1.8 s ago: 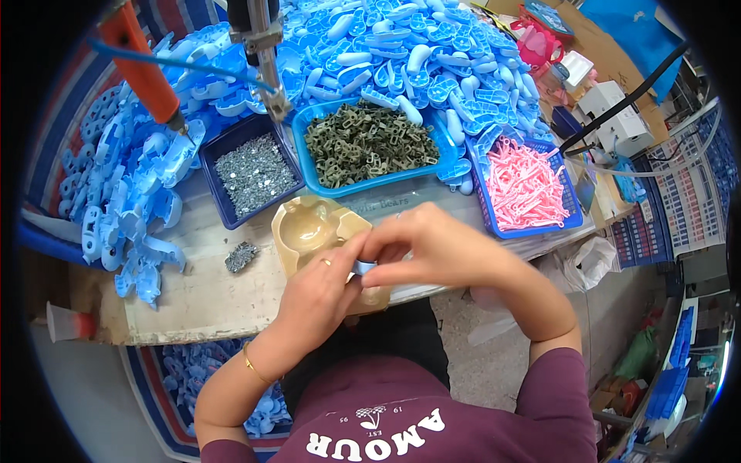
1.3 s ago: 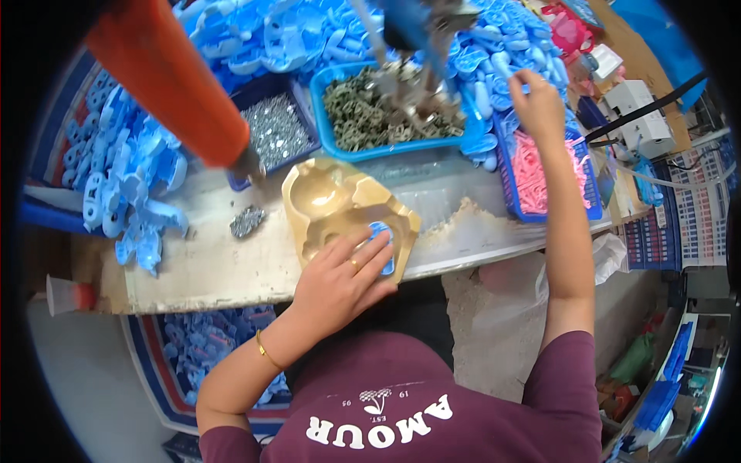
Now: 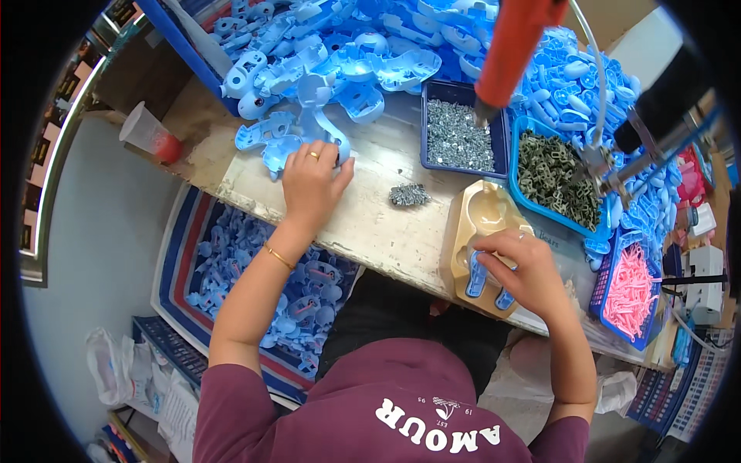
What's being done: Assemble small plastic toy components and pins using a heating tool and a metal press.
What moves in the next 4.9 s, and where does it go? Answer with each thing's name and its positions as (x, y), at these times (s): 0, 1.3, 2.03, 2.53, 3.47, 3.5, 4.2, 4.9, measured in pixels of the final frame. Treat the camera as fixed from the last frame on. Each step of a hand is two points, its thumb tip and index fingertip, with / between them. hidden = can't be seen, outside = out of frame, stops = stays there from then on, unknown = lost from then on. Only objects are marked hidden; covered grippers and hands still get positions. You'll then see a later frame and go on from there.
blue toy animal body shell: (323, 123) (504, 253) (497, 252) (491, 248) stops
small olive plastic clip: hidden hidden (578, 194) (538, 223) (496, 257) (496, 255) (487, 254) (482, 249)
pink plastic lever: hidden hidden hidden hidden hidden hidden (510, 262) (487, 260)
left hand: (349, 162)/(335, 160) (491, 290)/(513, 237) (493, 288)/(513, 248) (507, 273)/(533, 228) (496, 251)/(496, 245) (495, 249)/(494, 244) (497, 249)/(489, 251) (474, 223)/(474, 219)
right hand: (482, 260)/(479, 249) (517, 299)/(530, 253) (571, 204)/(574, 198) (552, 230)/(552, 220) (656, 249)/(657, 247) (660, 249)/(660, 246) (512, 270)/(515, 254) (486, 264)/(491, 260)

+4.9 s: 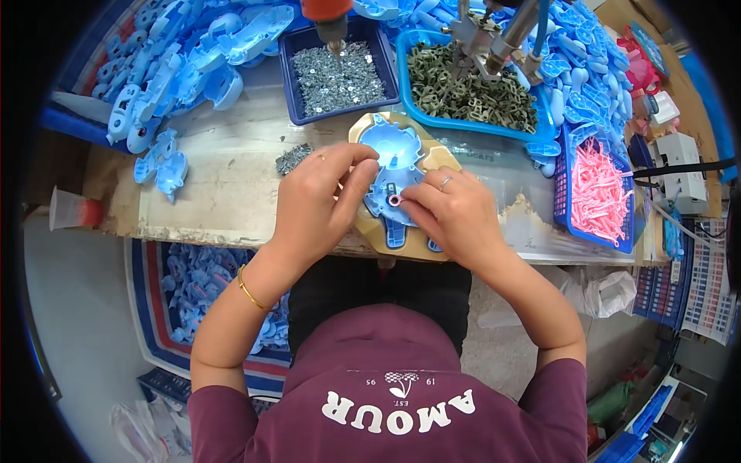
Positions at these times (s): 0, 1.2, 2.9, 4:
pink plastic lever: (401, 200) (398, 197) (423, 200) (423, 200)
orange electric screwdriver: (328, 12) (328, 12) (328, 12) (444, 23)
left hand: (367, 165)/(369, 159) (384, 232)/(393, 180) (358, 170)/(357, 156) (390, 157)/(380, 144)
right hand: (407, 204)/(411, 198) (407, 202)/(407, 193) outside (368, 32)/(361, 13)

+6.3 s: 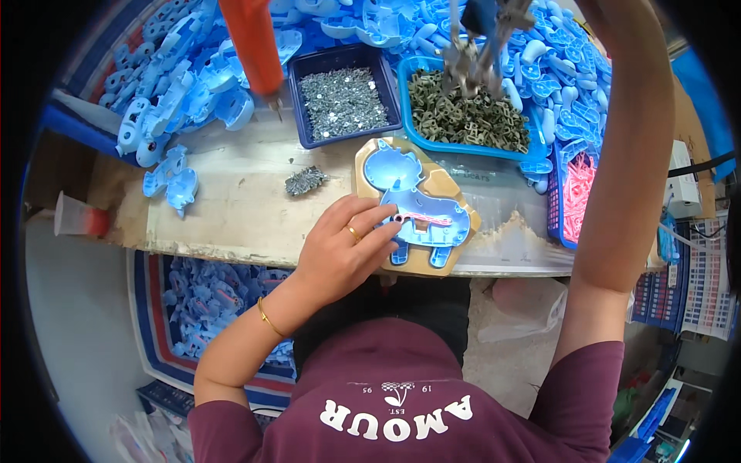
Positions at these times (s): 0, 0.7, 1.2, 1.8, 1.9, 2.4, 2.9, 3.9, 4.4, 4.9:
black and steel pneumatic driver with blue hose: (486, 35) (483, 130) (541, 42) outside stops
small blue toy leg: hidden hidden hidden hidden hidden (460, 208) (435, 232) (440, 257) stops
blue toy animal body shell: (171, 181) (171, 181) (171, 181) (171, 181) (171, 181) (171, 181) (171, 181) (171, 181) (237, 224) (413, 199)
left hand: (386, 245)/(395, 225) (394, 253)/(403, 231) (396, 248)/(401, 236) (245, 308)/(236, 260) (285, 306)/(291, 261) (441, 261)/(491, 244) (418, 267)/(441, 253) (226, 214)/(219, 196) (168, 257)/(179, 234) (358, 223)/(349, 153)

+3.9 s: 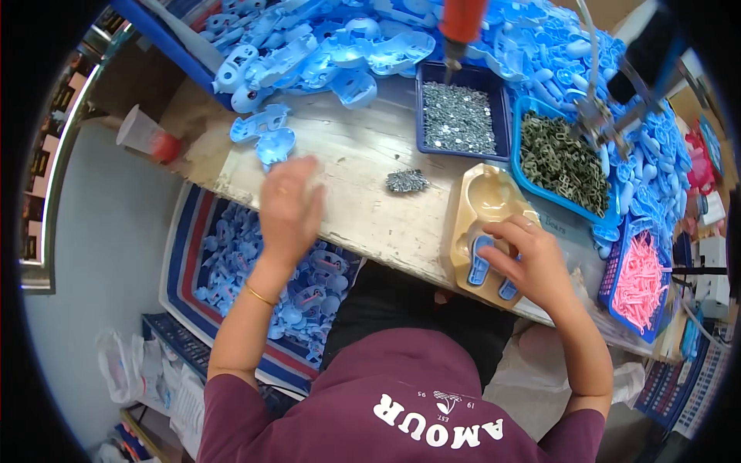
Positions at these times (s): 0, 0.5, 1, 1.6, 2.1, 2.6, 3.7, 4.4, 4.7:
blue toy animal body shell: (265, 134) (339, 200) (501, 229) (501, 236) (501, 238) (497, 237) (488, 234) stops
small olive plastic clip: hidden hidden hidden hidden hidden hidden (595, 165) (534, 231) (533, 246)
left hand: (315, 186)/(315, 167) (257, 207)/(276, 190) (458, 237)/(468, 171) (501, 276)/(526, 233) (500, 275)/(529, 236) (496, 275)/(525, 236) (492, 278)/(514, 239) (506, 231)/(510, 223) (502, 225)/(509, 221)
right hand: (487, 251)/(490, 232) (466, 237)/(473, 200) (496, 283)/(496, 254) (517, 283)/(534, 240) (515, 285)/(534, 243) (513, 286)/(531, 243) (585, 159)/(579, 155) (636, 240)/(637, 230) (630, 243)/(634, 237)

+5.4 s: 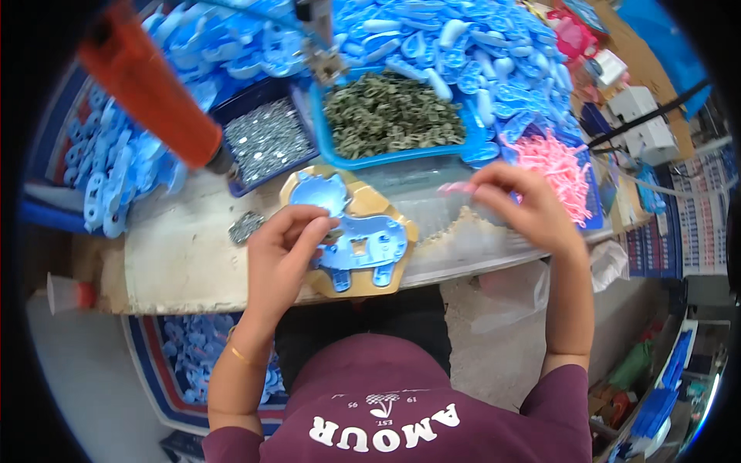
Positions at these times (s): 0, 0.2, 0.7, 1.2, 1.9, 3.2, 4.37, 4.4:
orange electric screwdriver: (153, 90) (153, 90) (153, 90) (153, 90) (153, 90) (153, 90) (206, 70) (208, 72)
pink plastic lever: (459, 188) (358, 241) (354, 239) (347, 245) (340, 246) (360, 241) stops
left hand: (320, 222)/(324, 216) (328, 215)/(333, 215) (330, 225)/(337, 228) (298, 213)/(306, 200) (313, 247)/(318, 237) (347, 277)/(340, 252) (264, 167)/(254, 164) (268, 165)/(256, 161)
right hand: (475, 194)/(471, 193) (382, 245)/(379, 234) (376, 243)/(373, 230) (361, 245)/(359, 234) (351, 249)/(353, 241) (388, 242)/(387, 232) (118, 63)/outside (111, 83)/(146, 5)

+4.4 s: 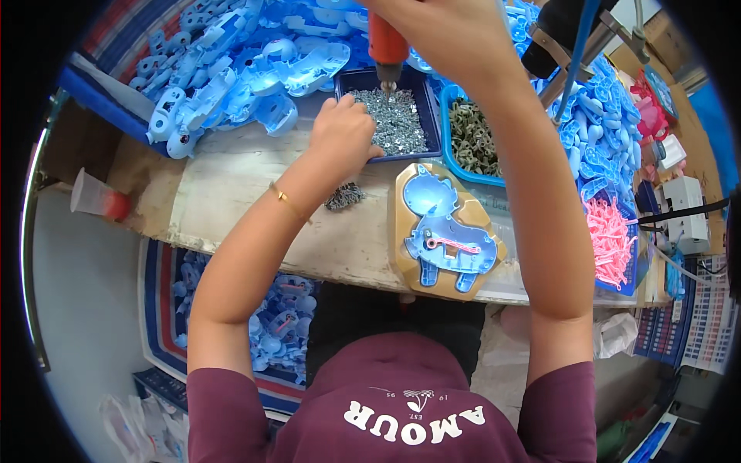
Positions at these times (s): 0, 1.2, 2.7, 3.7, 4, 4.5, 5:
orange electric screwdriver: (388, 37) (525, 117) (558, 172) (331, 21) stops
black and steel pneumatic driver with blue hose: (570, 41) hidden hidden (513, 65) (535, 148) (506, 161) (545, 68)
small blue toy leg: (465, 281) (465, 281) (465, 281) (465, 281) (465, 281) (465, 281) (423, 356)
small blue toy leg: (428, 273) (428, 273) (428, 273) (428, 273) (428, 273) (428, 273) (350, 344)
blue toy animal body shell: (443, 229) (443, 229) (443, 229) (443, 229) (443, 229) (443, 229) (411, 289)
pink plastic lever: (453, 244) (453, 244) (453, 244) (453, 244) (453, 244) (453, 244) (410, 304)
left hand: (372, 146)/(360, 138) (454, 237)/(446, 225) (449, 263)/(453, 247) (415, 270)/(431, 252) (421, 275)/(436, 254) (421, 274)/(434, 255) (349, 318)/(354, 310)
right hand: outside (470, 138)/(458, 111) (504, 185)/(508, 173) unknown

